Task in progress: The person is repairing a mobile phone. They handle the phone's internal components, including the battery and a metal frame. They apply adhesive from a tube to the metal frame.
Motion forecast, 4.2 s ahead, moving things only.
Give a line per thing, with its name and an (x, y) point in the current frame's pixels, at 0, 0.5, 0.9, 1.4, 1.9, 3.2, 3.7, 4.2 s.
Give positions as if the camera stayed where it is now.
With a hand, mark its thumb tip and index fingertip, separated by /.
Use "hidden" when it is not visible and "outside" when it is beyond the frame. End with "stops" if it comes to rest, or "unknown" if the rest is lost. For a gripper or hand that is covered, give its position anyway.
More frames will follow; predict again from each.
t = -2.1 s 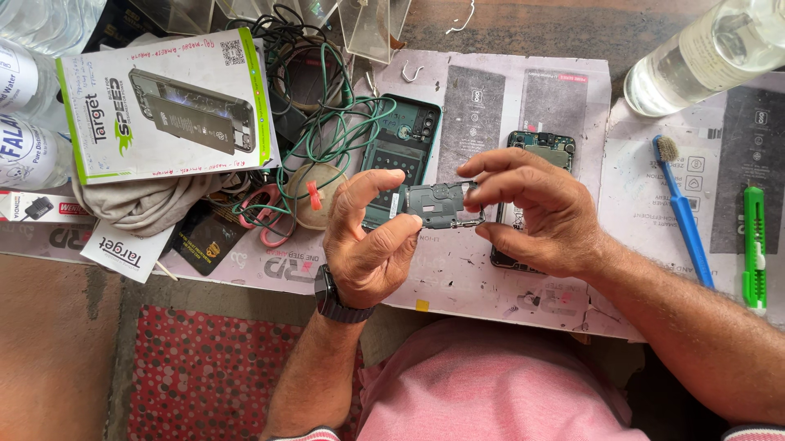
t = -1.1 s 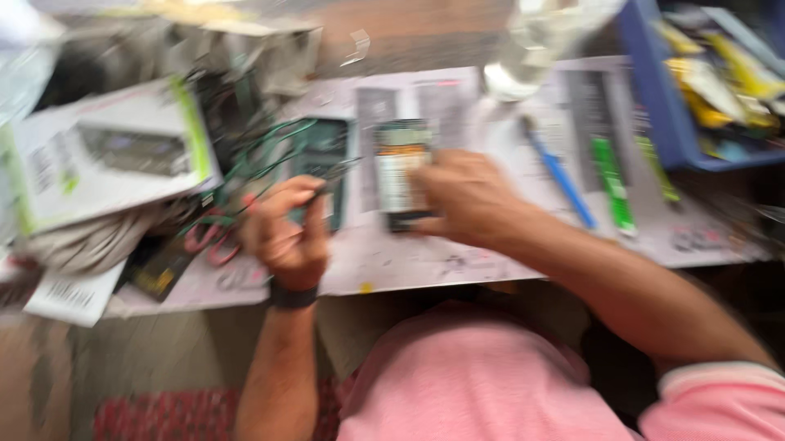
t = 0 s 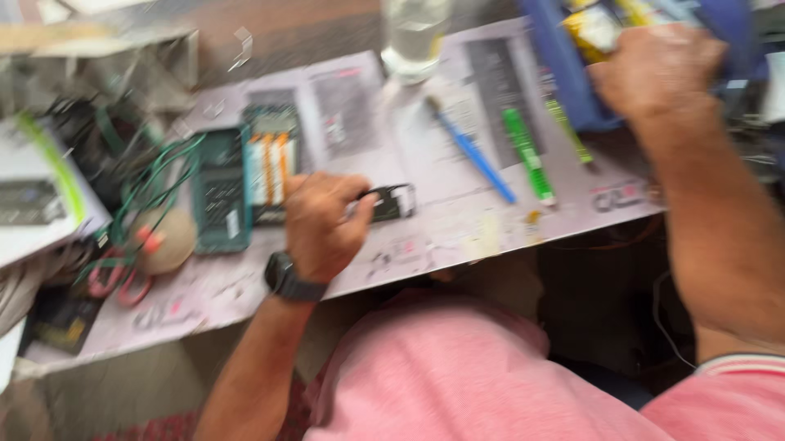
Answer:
yellow and black adhesive tube: (594, 34) (587, 48) (691, 9) (486, 180) (481, 160) (501, 163) (571, 146) (595, 141)
small black tube cap: hidden hidden hidden (413, 202) (401, 183) (422, 173) (446, 189) (474, 202)
left hand: (373, 198)/(368, 191) (368, 195)/(360, 184) (375, 198)/(367, 185) (425, 217)/(408, 187) (407, 186)/(395, 174) (414, 182)/(400, 180) (441, 201)/(443, 184) (406, 219)/(386, 165)
right hand: (598, 74)/(632, 61) (597, 75)/(621, 61) (736, 8)/(722, 8) (444, 185)/(439, 167) (465, 146)/(420, 143) (467, 179)/(460, 141) (538, 156)/(511, 125) (566, 161)/(533, 134)

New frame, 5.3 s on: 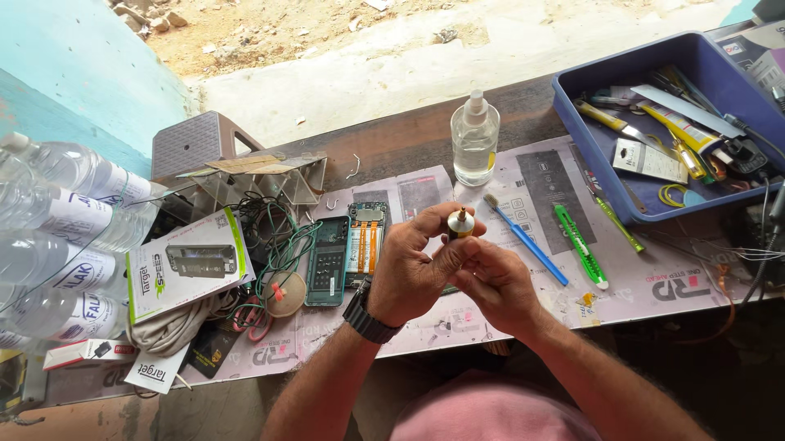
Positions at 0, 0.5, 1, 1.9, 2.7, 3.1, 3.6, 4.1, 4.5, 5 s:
black phone inner frame plate: (443, 269) (443, 269) (443, 269) (444, 281) (429, 303) (438, 316) (443, 307) (436, 307) stops
yellow and black adhesive tube: (460, 227) (458, 229) (521, 222) (525, 235) (521, 278) (515, 281) (509, 272) (508, 257) (520, 272) (502, 272)
left hand: (475, 243)/(470, 212) (472, 245)/(470, 217) (444, 267)/(426, 230) (439, 287)/(428, 273) (427, 319)/(414, 301) (420, 304)/(438, 304) (432, 321)/(444, 303) (428, 309)/(434, 307) (419, 306)/(425, 300) (420, 300)/(434, 296)
right hand: (455, 274)/(449, 248) (454, 271)/(445, 253) (496, 255)/(496, 229) (489, 262)/(494, 243) (463, 288)/(480, 271) (458, 290)/(473, 272) (457, 285)/(474, 268) (463, 281)/(476, 264) (490, 306)/(491, 278) (487, 305)/(482, 277)

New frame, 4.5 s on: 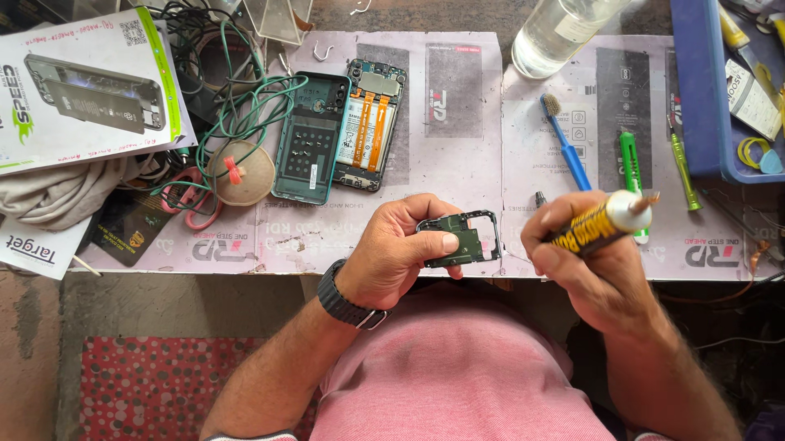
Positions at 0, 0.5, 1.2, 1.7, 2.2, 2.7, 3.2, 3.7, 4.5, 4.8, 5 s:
black phone inner frame plate: (460, 239) (462, 235) (455, 233) (455, 226) (464, 218) (459, 214) (462, 213) (460, 232) stops
yellow and black adhesive tube: (600, 223) (582, 220) (574, 263) (582, 240) (574, 202) (559, 279) (535, 206) (520, 200) (564, 240) (578, 249) (577, 252)
left hand: (452, 239)/(456, 231) (453, 231)/(468, 227) (447, 223)/(446, 225) (459, 234)/(447, 224) (457, 242)/(448, 241) (452, 238)/(443, 237) (457, 225)/(447, 234) (469, 241)/(455, 185) (454, 231)/(451, 201) (454, 235)/(451, 208) (453, 236)/(449, 209)
right hand: (542, 254)/(554, 221) (546, 257)/(547, 219) (566, 293)/(558, 247) (582, 274)/(568, 229) (551, 235)/(555, 190) (545, 301)/(549, 267) (487, 243)/(512, 210) (486, 241)/(500, 207) (570, 267)/(534, 241) (580, 281)/(542, 246) (571, 285)/(542, 246)

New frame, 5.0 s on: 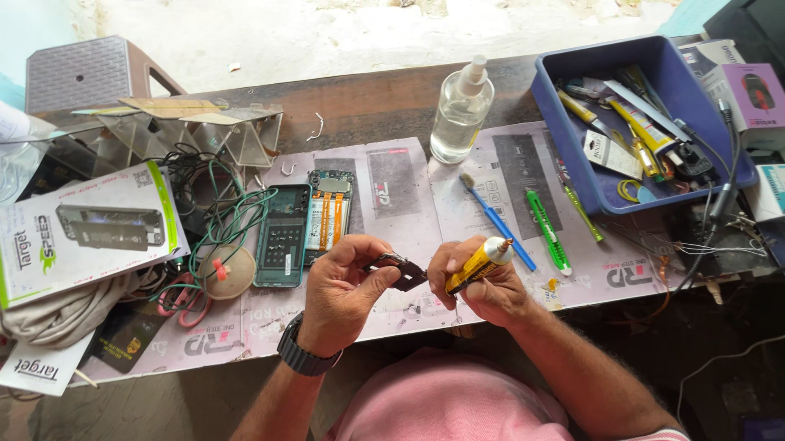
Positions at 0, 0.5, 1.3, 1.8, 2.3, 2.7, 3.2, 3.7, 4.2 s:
yellow and black adhesive tube: (478, 266) (482, 261) (488, 262) (470, 262) (468, 269) (453, 263) (466, 250) (496, 240) (529, 236)
left hand: (394, 275)/(388, 255) (391, 270)/(383, 251) (384, 265)/(378, 248) (388, 269)/(385, 253) (387, 258)/(385, 255) (387, 257)/(386, 259) (383, 248)/(384, 255) (390, 248)/(392, 255) (394, 254)/(397, 257)
right hand: (479, 290)/(455, 267) (480, 284)/(458, 264) (498, 285)/(473, 256) (487, 282)/(467, 249) (473, 291)/(467, 253) (459, 283)/(453, 249) (488, 256)/(463, 235) (519, 249)/(484, 226) (542, 251)/(521, 226)

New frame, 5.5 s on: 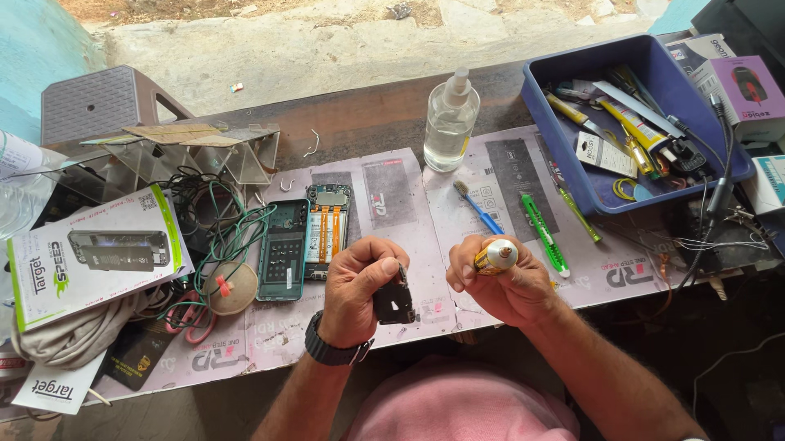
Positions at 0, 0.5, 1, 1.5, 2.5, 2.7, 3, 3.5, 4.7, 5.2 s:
black phone inner frame plate: (392, 299) (402, 294) (397, 286) (395, 288) (393, 278) (406, 266) (412, 262) (417, 277) (397, 256) (405, 267)
yellow and black adhesive tube: (493, 258) (488, 271) (472, 270) (467, 263) (456, 249) (449, 249) (457, 240) (475, 263) (486, 271) (460, 240)
left hand: (391, 263)/(390, 272) (393, 257)/(398, 265) (394, 249)/(399, 255) (398, 253)/(394, 261) (387, 246)/(390, 251) (392, 242)/(394, 245) (384, 251)/(396, 246) (379, 259)/(403, 265) (395, 284)/(393, 260) (382, 288)/(400, 264)
right hand: (506, 268)/(484, 264) (502, 278)/(484, 258) (494, 284)/(479, 256) (484, 277)/(471, 246) (461, 281)/(445, 236) (430, 287)/(441, 234) (439, 277)/(454, 227) (448, 285)/(464, 236) (500, 285)/(485, 256) (442, 270)/(452, 223)

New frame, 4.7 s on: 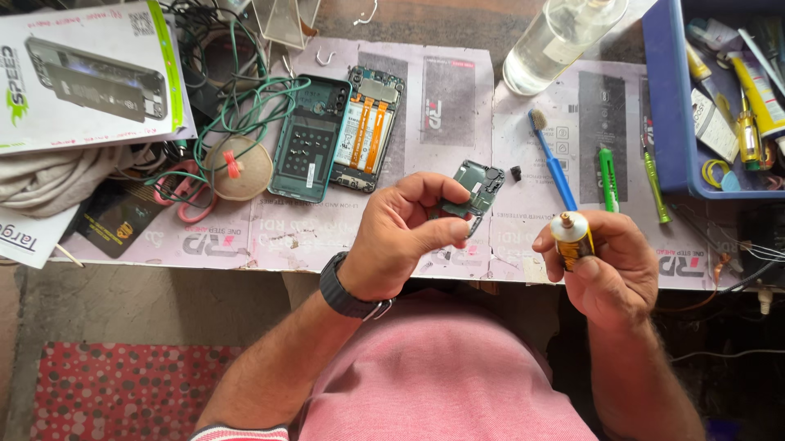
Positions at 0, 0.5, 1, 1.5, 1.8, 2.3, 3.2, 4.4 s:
black phone inner frame plate: (473, 195) (484, 212) (477, 206) (459, 202) (460, 195) (460, 210) (450, 206) (449, 210)
yellow and black adhesive tube: (573, 241) (556, 196) (551, 190) (560, 204) (586, 208) (579, 208) stops
left hand: (463, 229)/(465, 198) (454, 231)/(474, 206) (473, 224)/(469, 202) (450, 203)/(453, 192) (451, 207)/(460, 193) (438, 199)/(444, 185) (430, 197)/(435, 181) (429, 199)/(434, 181)
right hand: (588, 263)/(576, 223) (519, 226)/(555, 172) (517, 218)/(544, 171) (584, 227)/(559, 179) (617, 224)/(569, 190) (608, 224)/(561, 197) (599, 224)/(553, 203) (596, 226)/(553, 204)

